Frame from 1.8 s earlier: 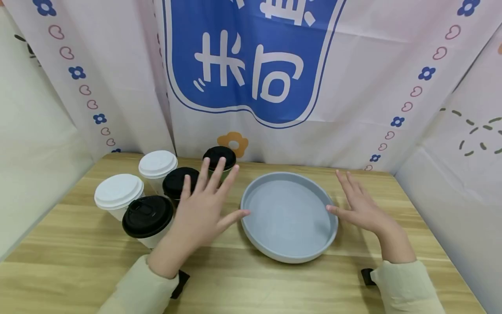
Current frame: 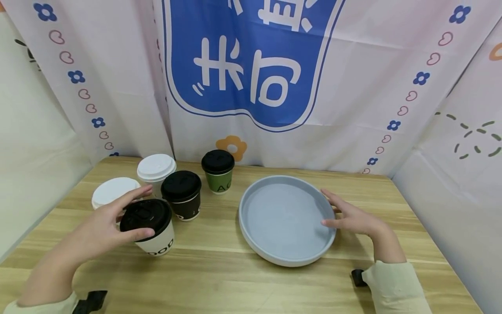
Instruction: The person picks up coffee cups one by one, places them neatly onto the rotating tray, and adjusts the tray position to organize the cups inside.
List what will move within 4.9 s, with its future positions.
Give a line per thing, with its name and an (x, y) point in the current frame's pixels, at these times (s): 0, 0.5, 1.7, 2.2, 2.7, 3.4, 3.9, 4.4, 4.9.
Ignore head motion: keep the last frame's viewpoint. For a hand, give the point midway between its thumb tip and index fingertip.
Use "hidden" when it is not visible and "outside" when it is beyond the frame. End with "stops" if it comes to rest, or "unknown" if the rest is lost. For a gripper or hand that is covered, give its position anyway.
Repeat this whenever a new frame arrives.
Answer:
white paper cup with black lid: (150, 228) (150, 228) (152, 224) (161, 220) (175, 220) (205, 214) (245, 211) (272, 218) (285, 226)
left hand: (147, 208) (145, 216) (147, 217) (156, 212) (171, 210) (201, 203) (243, 204) (271, 211) (285, 219)

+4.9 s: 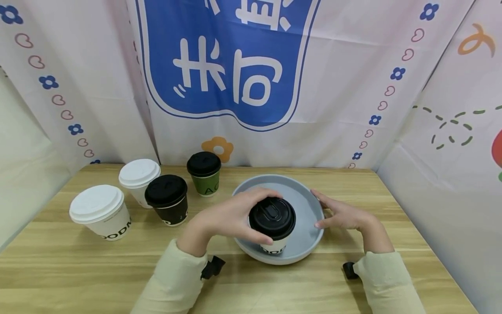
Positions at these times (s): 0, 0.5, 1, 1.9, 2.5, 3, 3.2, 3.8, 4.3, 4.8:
left hand: (271, 218) (273, 221) (276, 223) (275, 221) (239, 204) (200, 188) (180, 184) (114, 182) (89, 183) (89, 190)

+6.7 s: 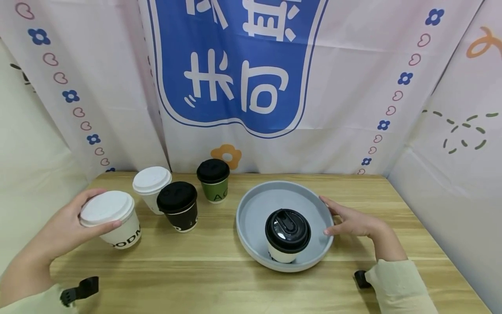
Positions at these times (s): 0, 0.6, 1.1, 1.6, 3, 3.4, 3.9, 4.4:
white paper cup with white lid: (112, 219) (116, 220) (124, 222) (143, 224) (202, 216) (209, 214) (204, 212) (197, 210)
left hand: (107, 205) (111, 206) (119, 210) (139, 214) (201, 207) (209, 206) (204, 205) (200, 203)

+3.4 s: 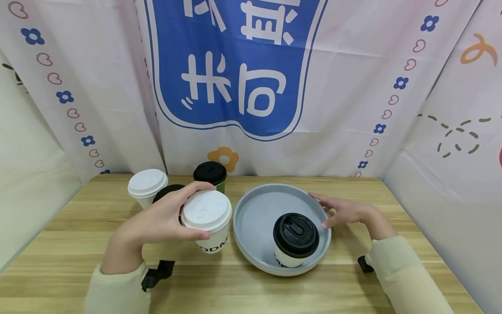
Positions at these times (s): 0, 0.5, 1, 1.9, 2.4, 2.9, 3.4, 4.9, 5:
white paper cup with white lid: (208, 221) (204, 219) (199, 217) (199, 219) (201, 219) (204, 220) (211, 221) (252, 219) (253, 220)
left hand: (206, 210) (202, 208) (197, 207) (197, 208) (199, 207) (202, 209) (209, 210) (250, 211) (251, 211)
right hand: (307, 208) (303, 204) (317, 209) (316, 225) (316, 225) (316, 222) stops

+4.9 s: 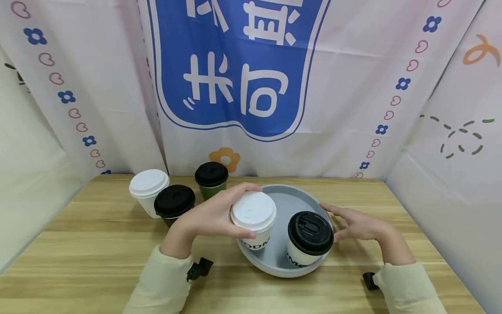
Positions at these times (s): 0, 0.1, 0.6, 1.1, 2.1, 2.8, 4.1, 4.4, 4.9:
white paper cup with white lid: (254, 220) (255, 220) (260, 225) (264, 230) stops
left hand: (252, 211) (253, 211) (259, 217) (264, 222) (262, 222) (253, 215) (170, 181) (170, 184) (173, 191)

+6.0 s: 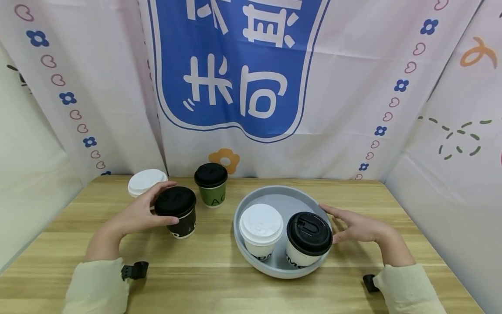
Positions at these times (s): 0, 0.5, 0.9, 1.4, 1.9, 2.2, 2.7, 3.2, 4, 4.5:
black paper cup with black lid: (177, 212) (177, 212) (177, 212) (175, 210) (181, 210) (188, 212) (191, 212) stops
left hand: (171, 199) (172, 200) (171, 199) (170, 197) (177, 198) (185, 200) (187, 201) stops

